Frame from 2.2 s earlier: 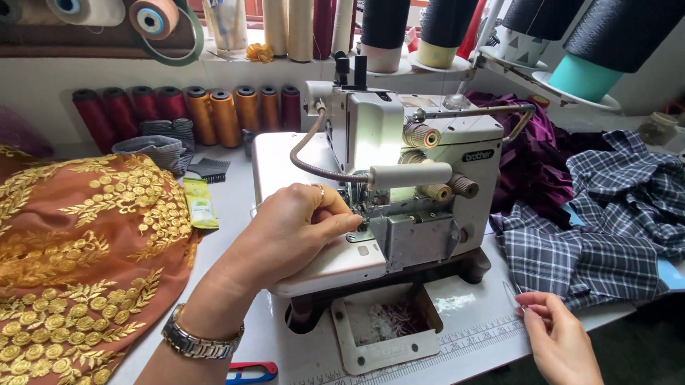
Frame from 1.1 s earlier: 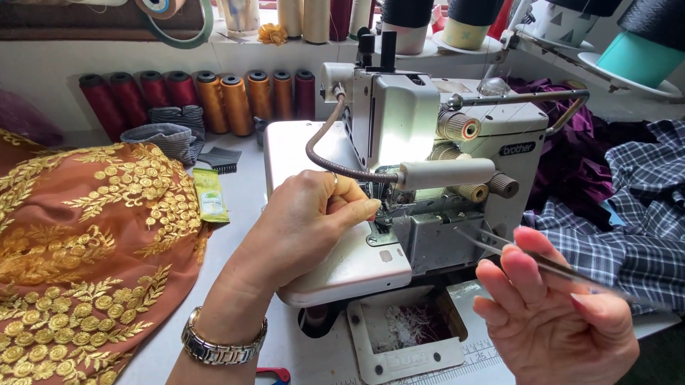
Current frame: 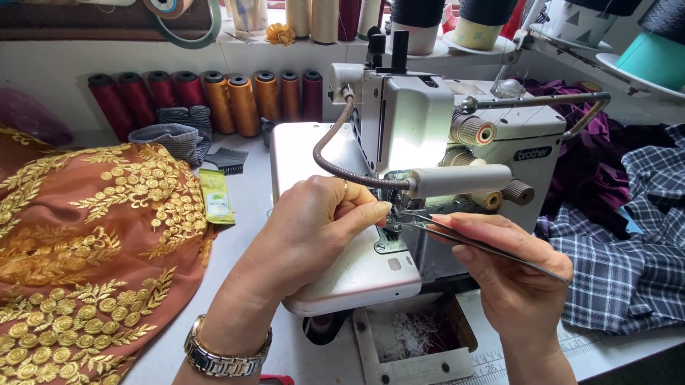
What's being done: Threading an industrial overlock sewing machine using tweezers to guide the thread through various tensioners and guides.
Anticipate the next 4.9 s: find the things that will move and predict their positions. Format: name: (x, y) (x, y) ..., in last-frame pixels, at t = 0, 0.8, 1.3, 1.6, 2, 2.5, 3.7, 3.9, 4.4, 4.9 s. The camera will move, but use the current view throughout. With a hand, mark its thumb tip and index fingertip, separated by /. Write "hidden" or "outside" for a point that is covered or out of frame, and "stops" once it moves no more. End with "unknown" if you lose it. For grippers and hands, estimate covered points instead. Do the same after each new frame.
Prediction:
metal tweezers: (487, 247) (464, 243) (471, 256) (455, 266) (449, 263) (447, 260) stops
left hand: (388, 207)/(344, 237) (384, 207)/(341, 234) (364, 194)/(380, 217) (352, 188)/(372, 214) (350, 192)/(371, 213) stops
right hand: (453, 249)/(457, 225) (439, 245)/(438, 229) (443, 250)/(442, 235) (426, 249)/(424, 238) (421, 243)/(419, 231) (418, 240)/(416, 228) (415, 238)/(413, 226) stops

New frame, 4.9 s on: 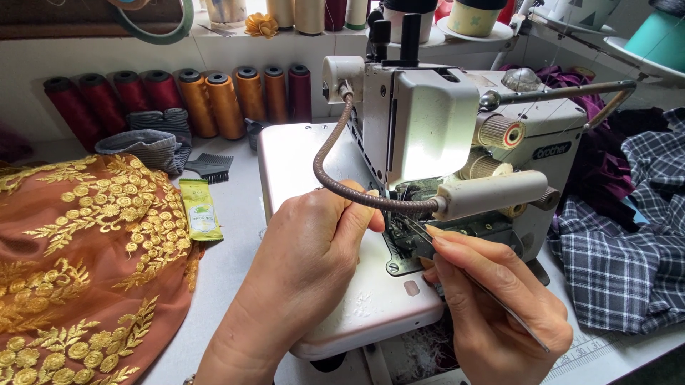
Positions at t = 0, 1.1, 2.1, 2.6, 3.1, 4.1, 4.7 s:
metal tweezers: (476, 282) (492, 282) (502, 288) (482, 283) (478, 287) (479, 284) (476, 279)
left hand: (358, 209)/(378, 234) (383, 212)/(340, 249) (388, 222)/(363, 260) (383, 218)/(375, 259) (380, 218)/(384, 258) (355, 207)/(378, 222) (357, 203)/(374, 226)
right hand: (440, 257)/(438, 245) (465, 265)/(461, 255) (471, 281)/(483, 264) (447, 276)/(455, 260) (452, 272)/(447, 267) (445, 257)/(445, 254) (446, 253)/(443, 251)

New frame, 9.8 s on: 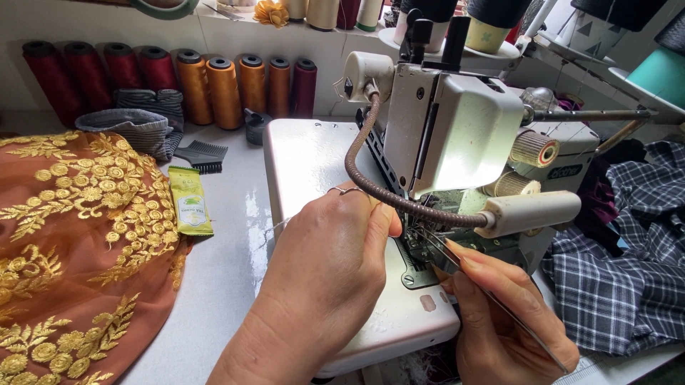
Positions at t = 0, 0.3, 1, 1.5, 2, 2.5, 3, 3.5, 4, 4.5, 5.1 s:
metal tweezers: (493, 298) (505, 298) (498, 289) (521, 309) (527, 291) (593, 284) (511, 295) (506, 296) (508, 301) (516, 297) (514, 297)
left hand: (379, 211)/(392, 236) (378, 208)/(392, 234) (382, 209)/(394, 233) (423, 234)/(417, 231) (417, 238)/(400, 259) (400, 222)/(366, 265) (401, 222)/(384, 268) (406, 222)/(390, 268) (381, 218)/(397, 241) (445, 251)/(386, 313) (390, 252)/(399, 247)
right hand: (457, 270)/(464, 265) (474, 277)/(482, 271) (454, 266)/(465, 255) (478, 282)/(482, 272) (470, 274)/(473, 260) (593, 279)/(578, 264) (478, 289)/(484, 264) (475, 287)/(477, 268) (481, 283)/(477, 278) (485, 280)/(485, 268) (492, 285)/(491, 274)

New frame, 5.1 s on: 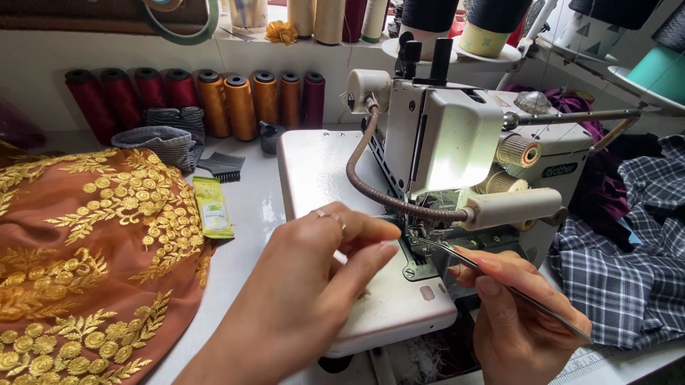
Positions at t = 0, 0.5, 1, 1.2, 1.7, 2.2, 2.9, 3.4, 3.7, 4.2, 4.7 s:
metal tweezers: (505, 286) (505, 288) (499, 287) (497, 284) (495, 286) (493, 291) (489, 287) stops
left hand: (389, 245)/(399, 242) (416, 235)/(412, 255) (404, 227)/(363, 248) (404, 226)/(371, 253) (404, 228)/(367, 251) (377, 201)/(374, 227) (376, 199)/(369, 234) (378, 201)/(369, 235) (378, 201)/(366, 234) (380, 201)/(368, 234) (380, 202)/(361, 230)
right hand: (485, 275)/(484, 265) (479, 273)/(478, 262) (474, 276)/(477, 264) (472, 273)/(476, 262) (470, 271)/(470, 266) (474, 279)/(466, 273) (461, 259)/(458, 257) stops

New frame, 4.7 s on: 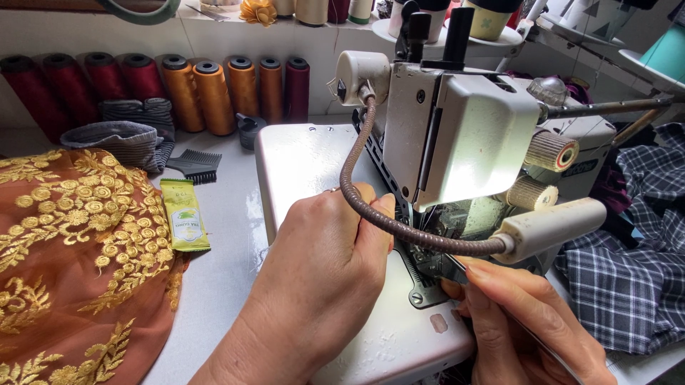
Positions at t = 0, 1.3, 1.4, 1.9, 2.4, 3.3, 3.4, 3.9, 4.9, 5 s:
metal tweezers: (512, 320) (513, 316) (513, 316) (513, 316) (520, 352) (552, 282) (541, 271) (531, 261) (510, 255) (524, 265)
left hand: (376, 215)/(354, 252) (378, 212)/(356, 251) (380, 211)/(358, 249) (379, 212)/(361, 251) (373, 219)/(369, 259) (375, 219)/(375, 260) stops
right hand: (475, 279)/(469, 278) (480, 280)/(475, 275) (480, 280)/(477, 278) (475, 283)/(477, 276) (497, 344)/(499, 324) (538, 260)/(522, 251) (526, 250)/(517, 248) (508, 246)/(503, 245) (496, 246)/(491, 245) (514, 250)/(501, 250)

